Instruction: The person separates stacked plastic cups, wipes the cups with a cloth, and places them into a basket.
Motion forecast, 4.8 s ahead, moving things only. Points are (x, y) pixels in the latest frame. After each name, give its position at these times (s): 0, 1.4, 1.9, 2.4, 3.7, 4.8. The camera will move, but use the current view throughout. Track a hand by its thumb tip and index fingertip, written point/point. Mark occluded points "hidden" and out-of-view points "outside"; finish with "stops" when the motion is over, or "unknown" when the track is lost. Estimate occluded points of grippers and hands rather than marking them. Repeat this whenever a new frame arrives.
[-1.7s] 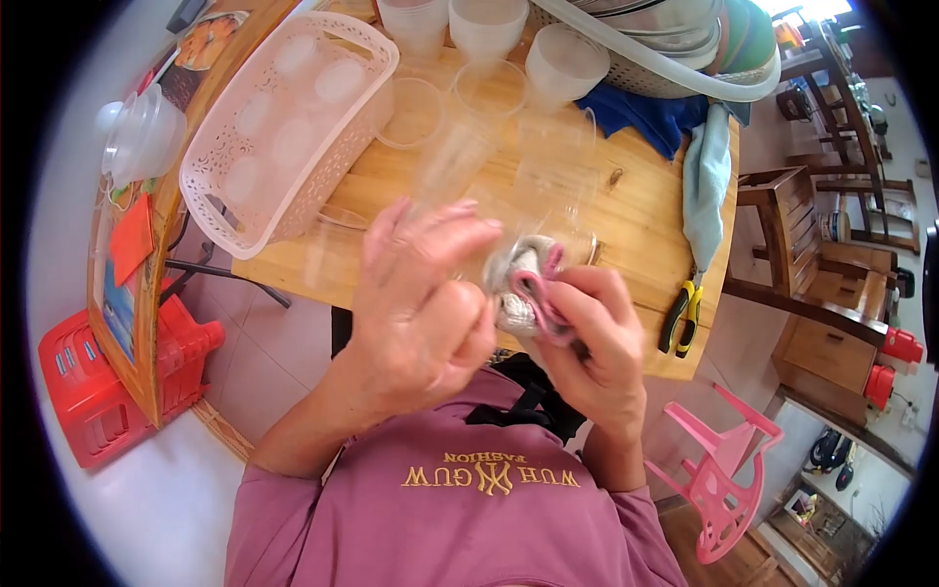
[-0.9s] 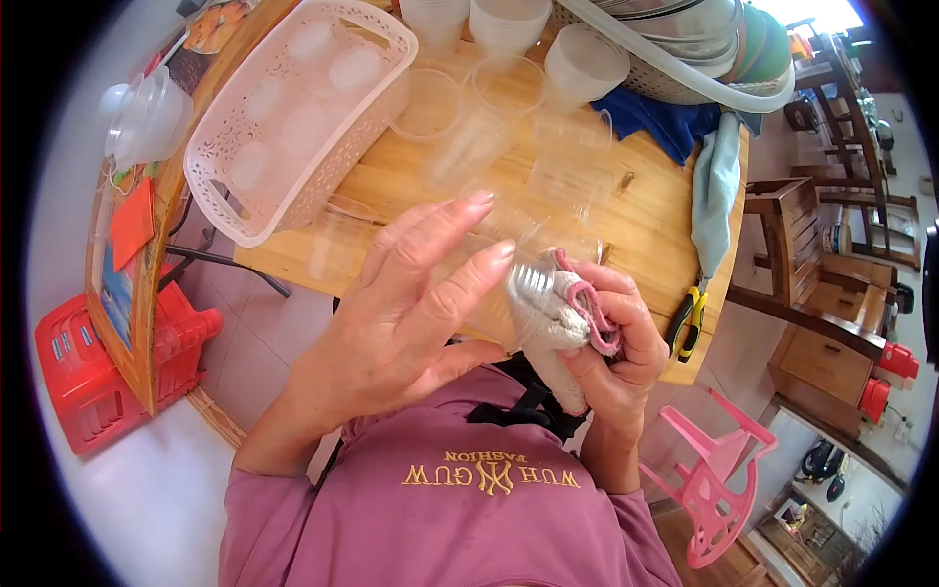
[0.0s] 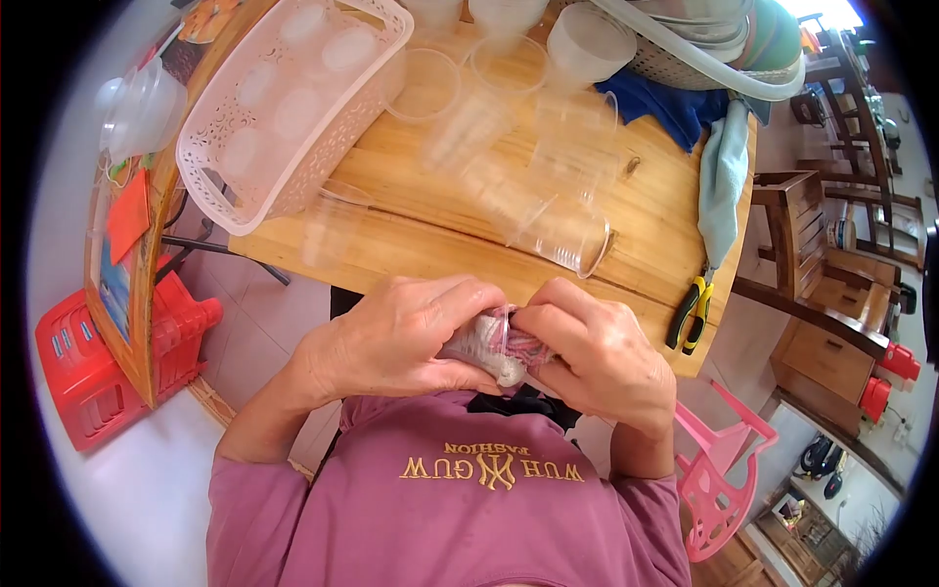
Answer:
beige cloth with pink trim: (502, 348) (481, 312) (484, 300) (541, 298) (551, 304) (571, 332)
clear plastic cup: (472, 343) (453, 246) (445, 244) (473, 283) (441, 297) (477, 297)
left hand: (480, 386)/(503, 306) (408, 188)/(490, 201) (405, 197)/(467, 173) (441, 194)/(524, 217) (358, 271)/(471, 252) (381, 213)/(501, 249)
right hand: (534, 354)/(532, 332) (481, 341)/(505, 309) (492, 326)/(502, 285) (538, 315)/(581, 267) (562, 328)/(574, 290) (580, 351)/(585, 320)

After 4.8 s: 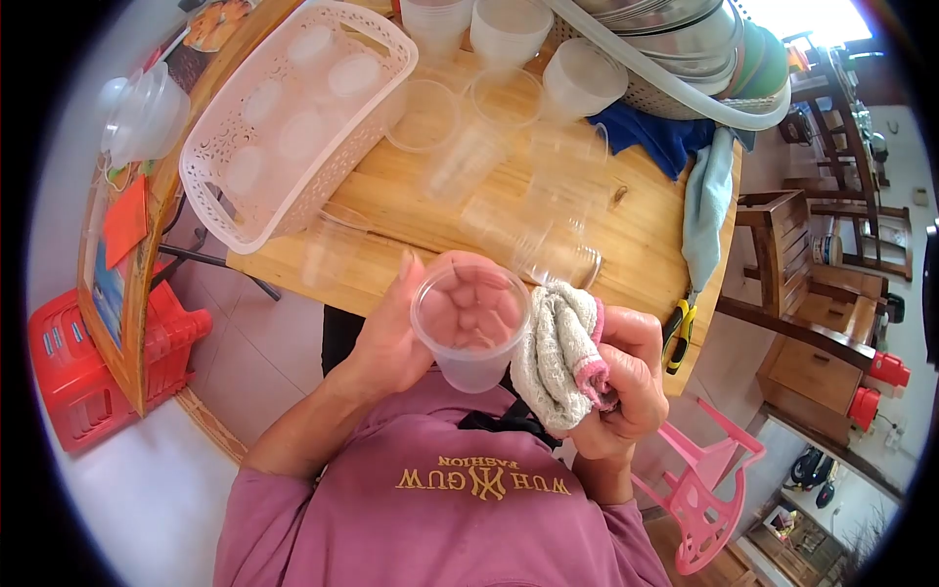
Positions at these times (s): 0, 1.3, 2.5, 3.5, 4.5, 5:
beige cloth with pink trim: (560, 355) (648, 299) (634, 294) (655, 303) (492, 362) (478, 368)
clear plastic cup: (471, 321) (291, 110) (294, 40) (312, 51) stops
clear plastic cup: (335, 247) (335, 247) (335, 247) (335, 247) (414, 340) (453, 357)
left hand: (385, 241)/(496, 278) (245, 127)/(263, 56) (314, 23)/(302, 17) (337, 291)/(306, 239) (397, 336)/(419, 289) (449, 356)/(451, 306)
right hand: (568, 372)/(573, 344) (654, 302)/(664, 290) (643, 297)/(653, 282) (661, 311)/(681, 290) (519, 389)/(506, 332) (462, 373)/(487, 281)

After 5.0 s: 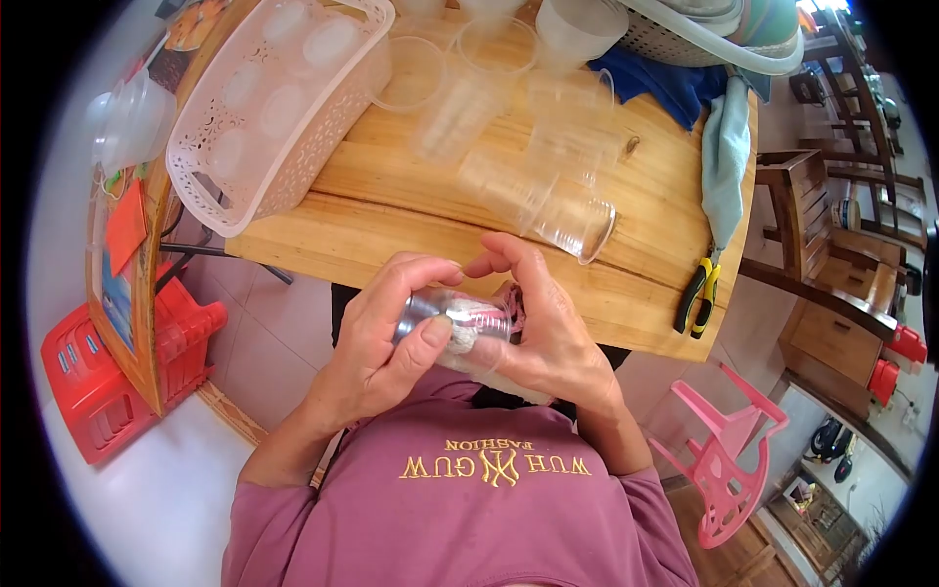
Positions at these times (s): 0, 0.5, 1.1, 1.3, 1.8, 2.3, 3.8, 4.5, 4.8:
beige cloth with pink trim: (484, 338) (486, 341) (534, 314) (541, 280) (519, 298) (491, 311) (537, 317) (598, 307) (677, 279)
clear plastic cup: (452, 326) (451, 332) (435, 332) (431, 285) (435, 288) (434, 279) (441, 296) (441, 346) (422, 324)
left hand: (447, 325)/(449, 269) (452, 342)/(444, 278) (463, 362)/(459, 275) (412, 260)/(435, 211) (378, 222)/(463, 210) (406, 244)/(451, 208) (400, 341)/(456, 212) (438, 419)/(471, 292) (421, 411)/(433, 249)
right hand: (467, 343)/(490, 241) (466, 337)/(481, 269) (531, 312)/(549, 251) (531, 320)/(595, 230) (517, 315)/(526, 263) (481, 328)/(505, 265) (534, 331)/(553, 284) (596, 311)/(625, 270) (688, 270)/(701, 239)

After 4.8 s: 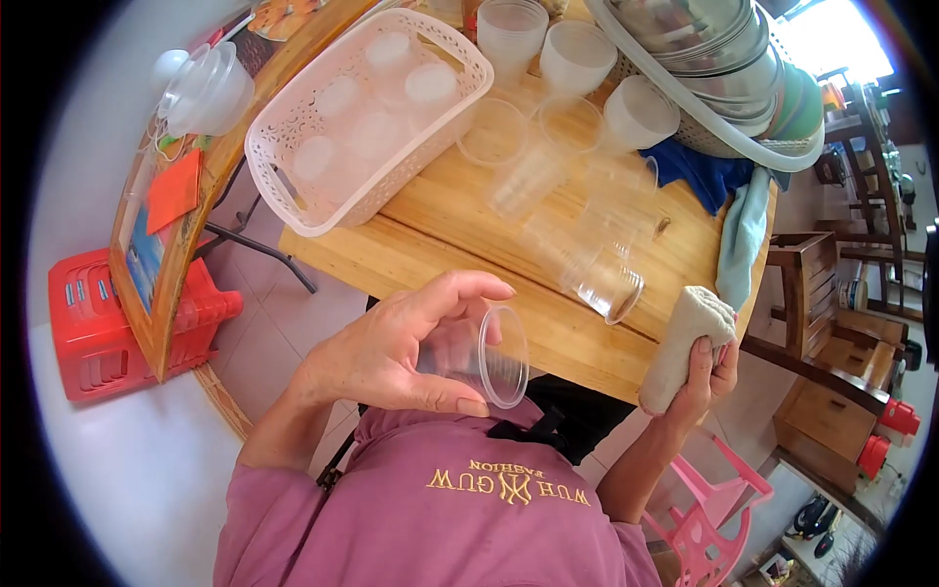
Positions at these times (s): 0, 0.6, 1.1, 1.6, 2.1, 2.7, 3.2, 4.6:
beige cloth with pink trim: (687, 345) (667, 331) (661, 328) (661, 326) (661, 325) (657, 324) (673, 362) (614, 377)
clear plastic cup: (477, 352) (269, 158) (338, 119) (372, 132) stops
clear plastic cup: (603, 282) (603, 282) (603, 282) (603, 282) (603, 282) (603, 282) (603, 282) (571, 352)
left hand: (474, 422)/(507, 292) (255, 163)/(250, 114) (368, 116)/(335, 80) (294, 67)/(299, 58) unknown
right hand: (697, 337)/(711, 313) (686, 321)/(696, 302) (677, 320)/(685, 302) (672, 318)/(682, 303) (667, 319)/(682, 304) (664, 317)/(680, 300) (687, 371)/(688, 332) (616, 381)/(632, 353)

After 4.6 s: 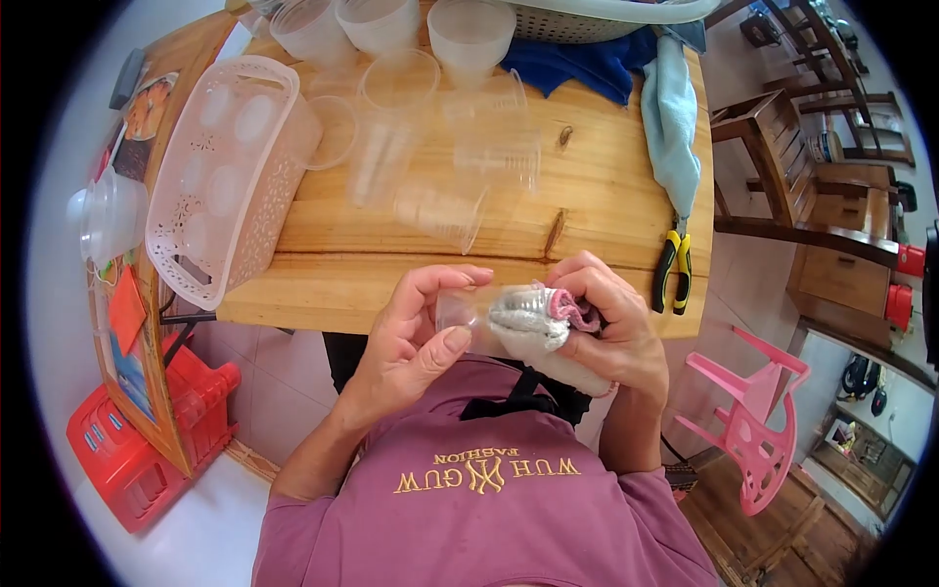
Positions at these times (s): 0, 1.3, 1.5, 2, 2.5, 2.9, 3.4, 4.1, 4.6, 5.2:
beige cloth with pink trim: (543, 332) (496, 380) (490, 386) (464, 354) (526, 303) (497, 326) (473, 358) (494, 338) (510, 321) (543, 299)
clear plastic cup: (489, 318) (465, 371) (464, 376) (449, 356) (437, 347) (427, 319) (429, 321) (421, 322) (453, 344) (449, 348)
left hand: (466, 334)/(468, 274) (487, 398)/(492, 345) (496, 411)/(495, 348) (475, 400)/(473, 317) (423, 336)/(453, 299) (367, 277)/(452, 255) (366, 281)/(429, 263) (325, 281)/(400, 261) (396, 321)/(459, 298) (406, 349)/(467, 309)
right hand: (549, 335)/(554, 299) (506, 374)/(488, 358) (495, 385)/(490, 367) (480, 370)/(473, 314) (539, 319)/(560, 250) (503, 341)/(509, 301) (471, 369)/(482, 332) (496, 352)/(497, 319) (507, 332)/(511, 301) (542, 306)/(548, 280)

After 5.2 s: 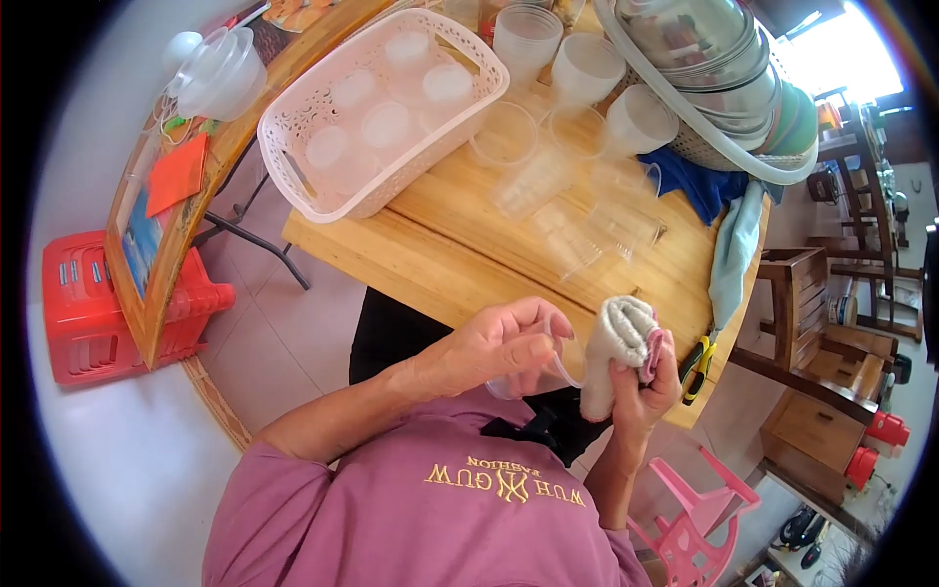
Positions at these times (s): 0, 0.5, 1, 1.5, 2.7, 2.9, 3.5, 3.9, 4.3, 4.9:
beige cloth with pink trim: (618, 349) (648, 326) (645, 327) (644, 327) (647, 327) (648, 329) (619, 337) (590, 334) (574, 335) (551, 351)
clear plastic cup: (531, 361) (485, 295) (308, 85) (339, 72) (367, 87) stops
clear plastic cup: (568, 239) (568, 239) (568, 239) (568, 239) (568, 239) (568, 239) (585, 273) (565, 281) (542, 294) (534, 320)
left hand: (546, 343)/(567, 334) (487, 355)/(495, 243) (293, 64)/(292, 50) (368, 49)/(330, 29) (547, 298)/(561, 268) (565, 289)/(562, 271) (567, 297)/(557, 301) (566, 326)/(559, 331) (532, 312)/(531, 291) (527, 305)/(530, 271)
right hand: (613, 355)/(630, 336) (655, 325)/(669, 308) (650, 325)/(662, 311) (649, 324)/(661, 314) (649, 326)/(664, 315) (649, 329)/(665, 314) (625, 347)/(642, 323) (590, 335)/(608, 305) (578, 330)/(589, 303) (557, 354)/(566, 312)

